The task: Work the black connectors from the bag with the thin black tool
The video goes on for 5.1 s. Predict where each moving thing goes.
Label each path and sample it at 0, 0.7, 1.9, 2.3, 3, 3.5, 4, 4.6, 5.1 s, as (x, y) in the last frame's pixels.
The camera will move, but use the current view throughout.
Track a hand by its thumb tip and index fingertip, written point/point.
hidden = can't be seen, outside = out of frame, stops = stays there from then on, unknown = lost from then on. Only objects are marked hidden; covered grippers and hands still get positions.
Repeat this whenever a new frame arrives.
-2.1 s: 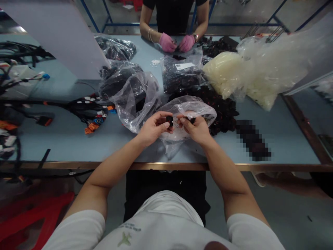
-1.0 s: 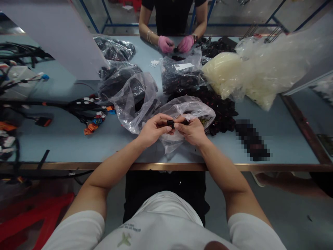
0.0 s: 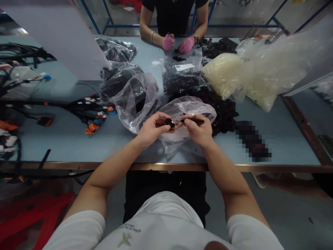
thin black tool: (194, 122) (191, 122) (192, 124) (191, 126) (190, 123) (193, 127) (231, 105) (190, 127) (182, 123)
small black connector: (170, 123) (171, 124) (170, 124) (171, 125) (171, 124) (179, 129) (223, 101) hidden hidden
left hand: (172, 127)/(168, 120) (173, 128)/(169, 121) (172, 128)/(169, 121) (173, 129)/(170, 122) (174, 128)/(169, 122) (174, 130)/(171, 122) (171, 128)/(169, 123) (108, 94)/(115, 97) (142, 114)/(143, 110)
right hand: (184, 120)/(182, 119) (180, 121)/(179, 122) (181, 123)/(179, 124) (181, 125)/(179, 127) (181, 122)/(178, 125) (182, 132)/(182, 130) (221, 98)/(222, 102) (185, 124)/(183, 126) (180, 127)/(176, 124)

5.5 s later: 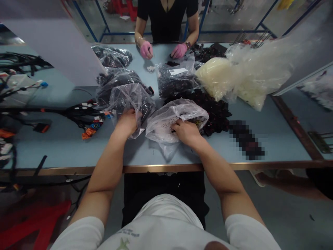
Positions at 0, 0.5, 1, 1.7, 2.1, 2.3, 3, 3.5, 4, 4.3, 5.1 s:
thin black tool: (177, 126) (177, 127) (178, 129) (182, 124) (180, 130) (180, 131) (179, 126) (177, 128) (178, 126) (180, 125) (184, 123)
small black connector: hidden hidden (122, 105) (162, 124) (162, 126) (162, 126) (163, 130) (161, 123) (161, 123) stops
right hand: (176, 128)/(173, 129) (177, 130)/(173, 126) (178, 128)/(170, 122) (172, 124)/(171, 123) (170, 127)/(166, 125) (171, 127)/(166, 125) (167, 131)/(171, 128) (176, 128)/(174, 127) (177, 126)/(175, 125) (180, 125)/(175, 121) (175, 124)/(173, 123)

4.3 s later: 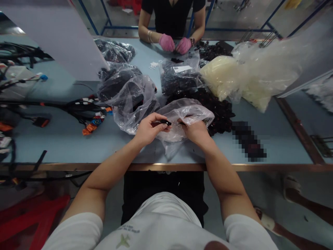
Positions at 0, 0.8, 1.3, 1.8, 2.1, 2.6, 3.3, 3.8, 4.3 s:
thin black tool: (182, 124) (187, 122) (183, 127) (181, 129) (181, 129) (180, 127) (187, 123) (191, 123) (188, 125)
right hand: (183, 123)/(177, 119) (178, 122)/(175, 122) (174, 126)/(171, 124) (174, 127)/(169, 125) (174, 127)/(169, 126) (171, 126)/(166, 122) (179, 120)/(173, 115) (185, 120)/(178, 121) (178, 123)/(177, 125)

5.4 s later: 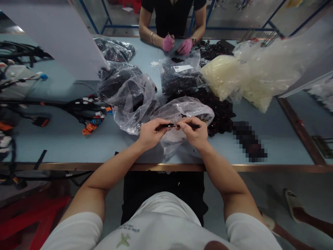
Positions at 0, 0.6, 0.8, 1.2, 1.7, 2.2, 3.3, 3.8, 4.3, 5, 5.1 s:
thin black tool: (189, 126) (188, 127) (188, 127) (186, 127) (186, 126) (237, 119) (179, 121) (175, 123) (181, 119) (188, 122) (188, 122)
small black connector: (168, 126) (168, 126) (168, 126) (168, 126) (168, 125) (223, 105) hidden hidden hidden hidden hidden
small black connector: hidden hidden hidden hidden hidden hidden hidden hidden (126, 105) (165, 121) (165, 120)
left hand: (171, 128)/(170, 123) (171, 128)/(170, 123) (171, 128)/(170, 124) (170, 128)/(170, 124) (170, 128)/(170, 123) (167, 129)/(166, 120) (139, 120)/(142, 116) (135, 117)/(139, 112) (131, 104)/(130, 97) (167, 122)/(164, 119) (166, 122)/(163, 117)
right hand: (179, 124)/(179, 126) (177, 125)/(177, 128) (177, 125)/(177, 128) (177, 125)/(177, 128) (175, 126)/(173, 124) (232, 102)/(228, 103) (177, 126)/(174, 124) (177, 123)/(173, 124) (182, 121)/(176, 118) (179, 121)/(176, 118) (177, 121)/(176, 119)

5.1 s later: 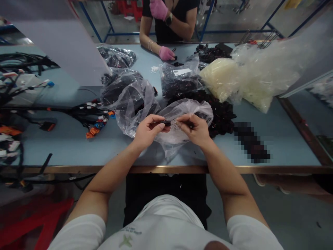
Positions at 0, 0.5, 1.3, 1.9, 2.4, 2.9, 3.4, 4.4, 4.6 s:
thin black tool: (188, 124) (183, 127) (182, 134) (180, 135) (182, 132) (182, 128) (180, 128) (186, 125) (185, 125)
left hand: (166, 124)/(164, 120) (170, 129)/(166, 124) (172, 131)/(163, 127) (171, 130)/(163, 128) (169, 128)/(162, 123) (168, 128)/(163, 123) (167, 129)/(163, 127) (168, 130)/(164, 120) (169, 131)/(165, 120)
right hand: (178, 123)/(176, 121) (171, 126)/(170, 126) (173, 128)/(168, 127) (173, 130)/(164, 125) (175, 126)/(168, 121) (180, 126)/(175, 123) (179, 130)/(176, 129) (177, 125)/(174, 125) (176, 125)/(174, 124)

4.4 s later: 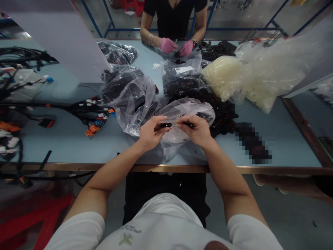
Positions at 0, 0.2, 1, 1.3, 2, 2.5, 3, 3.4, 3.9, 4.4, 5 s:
thin black tool: (187, 124) (186, 124) (181, 133) (179, 135) (182, 133) (183, 127) (196, 125) (189, 128) (189, 129) stops
left hand: (169, 129)/(165, 119) (170, 130)/(166, 119) (168, 130)/(167, 120) (167, 129)/(167, 120) (167, 128)/(164, 120) (168, 127)/(164, 119) (169, 128)/(166, 119) (170, 129)/(168, 125) stops
right hand: (178, 124)/(175, 123) (177, 124)/(175, 122) (174, 127)/(167, 127) (175, 128)/(166, 127) (171, 129)/(163, 125) (173, 126)/(169, 117) (193, 117)/(180, 124) (177, 126)/(177, 128) (176, 127)/(176, 130) stops

